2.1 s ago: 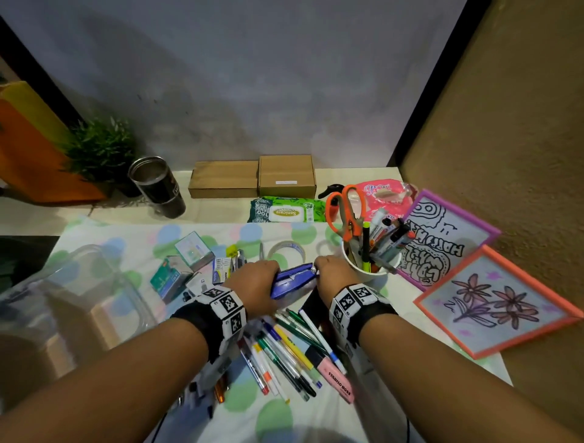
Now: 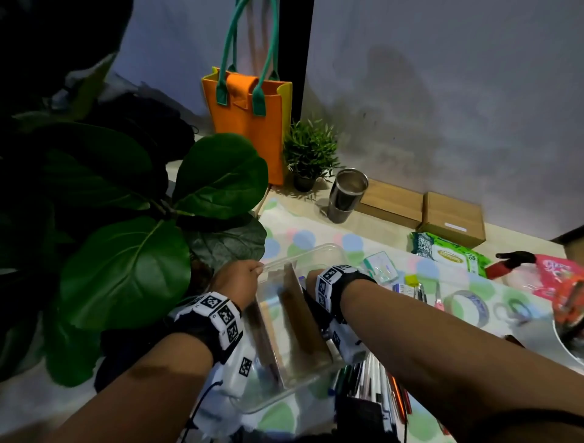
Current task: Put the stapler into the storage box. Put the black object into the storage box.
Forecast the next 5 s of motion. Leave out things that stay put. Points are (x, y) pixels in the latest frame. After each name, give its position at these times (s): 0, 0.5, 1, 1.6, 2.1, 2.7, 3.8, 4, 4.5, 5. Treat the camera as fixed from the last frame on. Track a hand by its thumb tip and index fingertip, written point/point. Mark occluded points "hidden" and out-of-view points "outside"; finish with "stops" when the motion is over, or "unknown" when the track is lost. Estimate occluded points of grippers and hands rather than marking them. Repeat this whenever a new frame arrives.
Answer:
black and red stapler: (513, 341) (513, 341) (513, 341) (513, 348) (477, 335) (334, 286) (327, 322) (323, 309) stops
left hand: (258, 266)/(261, 266) (256, 265)/(261, 267) (371, 282)/(374, 281) (440, 357)/(436, 360) (476, 319)/(452, 301) (336, 255)/(325, 247) (342, 307)/(326, 282) (346, 293)/(331, 279) (373, 290)/(360, 260) (309, 275)/(295, 246)

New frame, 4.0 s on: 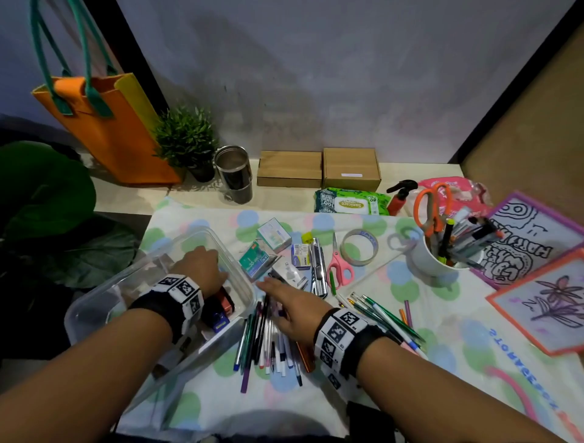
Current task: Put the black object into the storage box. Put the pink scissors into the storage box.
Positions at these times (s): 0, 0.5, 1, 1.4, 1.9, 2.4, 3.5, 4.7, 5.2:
silver utility knives: (318, 268) (318, 268) (318, 268) (316, 261) (321, 259) (244, 243) (212, 282) (222, 288) (222, 288)
pink scissors: (338, 261) (338, 261) (338, 261) (338, 261) (338, 261) (338, 261) (338, 261) (327, 266) (310, 268)
left hand: (228, 269)/(215, 261) (239, 259)/(225, 234) (179, 264)/(164, 239) (172, 273)/(159, 239) (176, 270)/(161, 238) stops
right hand: (280, 313)/(255, 279) (356, 281)/(349, 261) (336, 266)/(336, 254) (314, 280)/(328, 263) (312, 282)/(325, 271) (257, 262)/(248, 252) (217, 285)/(218, 278) (323, 273)/(336, 258) (319, 264)/(320, 267)

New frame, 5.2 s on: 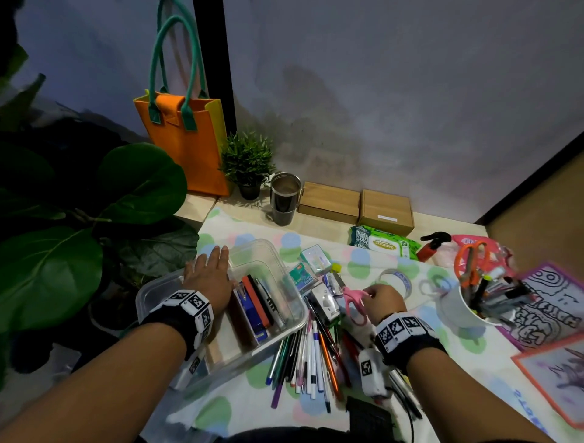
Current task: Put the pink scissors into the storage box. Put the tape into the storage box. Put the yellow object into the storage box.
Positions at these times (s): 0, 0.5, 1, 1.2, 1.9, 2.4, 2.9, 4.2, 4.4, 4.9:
pink scissors: (350, 297) (294, 278) (289, 284) (287, 287) (280, 295) stops
roll of tape: (394, 284) (394, 284) (394, 284) (394, 284) (394, 283) (371, 264) (260, 287) (260, 282) stops
left hand: (235, 276)/(224, 245) (237, 276)/(224, 246) (237, 276)/(224, 245) (237, 276)/(224, 245) (195, 267)/(201, 259) (195, 269)/(205, 261) (193, 271)/(196, 267) (193, 278)/(186, 273) stops
right hand: (364, 294)/(362, 297) (304, 274)/(309, 279) (277, 279)/(272, 275) (268, 285)/(268, 285) (378, 292)/(385, 286) (368, 283)/(364, 289) (268, 297)/(261, 296) (321, 260)/(316, 259) (331, 272)/(325, 274) (327, 272)/(330, 273)

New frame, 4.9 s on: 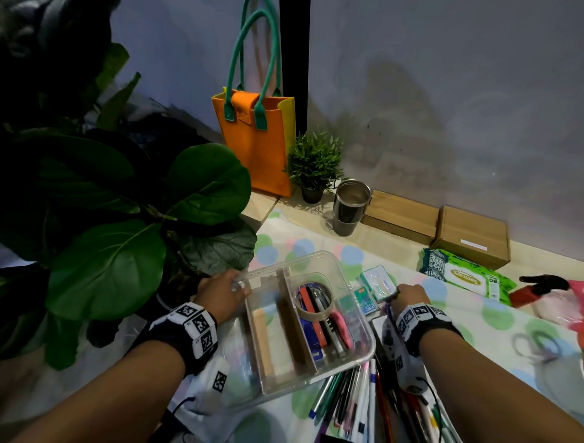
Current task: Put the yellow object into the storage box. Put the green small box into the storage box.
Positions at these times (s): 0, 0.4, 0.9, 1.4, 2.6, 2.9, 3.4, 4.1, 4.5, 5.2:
small yellow object: hidden (401, 304) (354, 305) hidden (320, 359) stops
small green box: (364, 300) (364, 300) (364, 300) (364, 300) (366, 294) (374, 275) (300, 310) (282, 347) (273, 366) (279, 366)
right hand: (390, 301)/(394, 302) (399, 308)/(406, 302) (344, 313)/(348, 306) (324, 347)/(321, 347) (360, 314)/(355, 284) (379, 297)/(380, 259) (319, 311)/(292, 284) (280, 355)/(270, 344) (280, 350)/(270, 341) (375, 267)/(370, 267)

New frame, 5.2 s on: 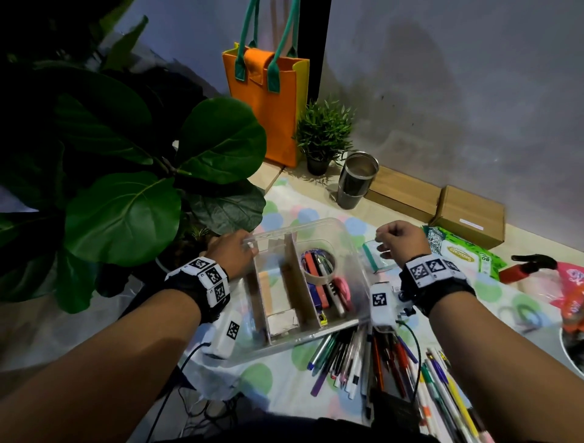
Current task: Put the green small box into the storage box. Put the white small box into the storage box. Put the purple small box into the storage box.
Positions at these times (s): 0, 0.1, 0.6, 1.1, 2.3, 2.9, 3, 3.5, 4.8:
small white and teal box: (377, 256) (377, 256) (371, 254) (385, 243) (275, 278) (275, 306) (273, 305) (279, 301) (279, 301)
small purple and white box: (387, 301) (387, 301) (387, 301) (387, 301) (387, 301) (387, 301) (387, 301) hidden (397, 269)
left hand: (255, 248)/(248, 241) (254, 248)/(247, 240) (252, 247)/(247, 238) (251, 249)/(250, 237) (217, 277)/(228, 234) (231, 269)/(223, 235) stops
right hand: (381, 235)/(377, 235) (385, 236)/(382, 236) (370, 266)/(367, 243) (385, 249)/(382, 224) (271, 296)/(270, 272) (291, 293)/(282, 287) (286, 299)/(279, 290) (328, 258)/(320, 253) (394, 266)/(402, 247)

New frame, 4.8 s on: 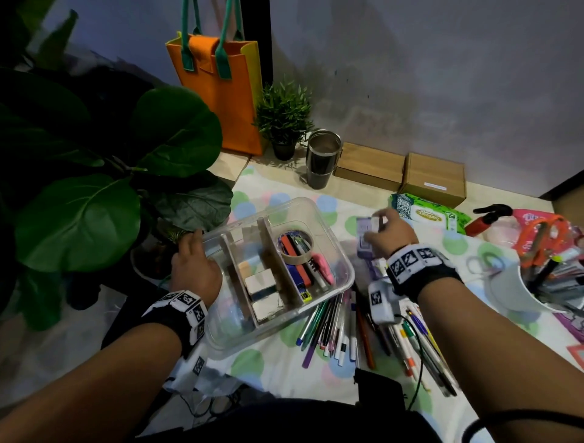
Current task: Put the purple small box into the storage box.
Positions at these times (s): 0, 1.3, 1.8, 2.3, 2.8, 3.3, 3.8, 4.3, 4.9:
small purple and white box: (367, 236) (246, 264) stops
small blue staple box: (375, 266) (375, 266) (375, 266) (377, 261) (315, 217) (242, 250) (247, 253) (252, 255) (252, 255)
right hand: (365, 233)/(370, 215) (256, 255)/(253, 244) (373, 248)/(372, 237) (372, 277)/(380, 255) (325, 217)/(322, 211) (246, 243)/(252, 241) (247, 262)/(246, 257) (322, 234)/(314, 231) (412, 303)/(421, 301)

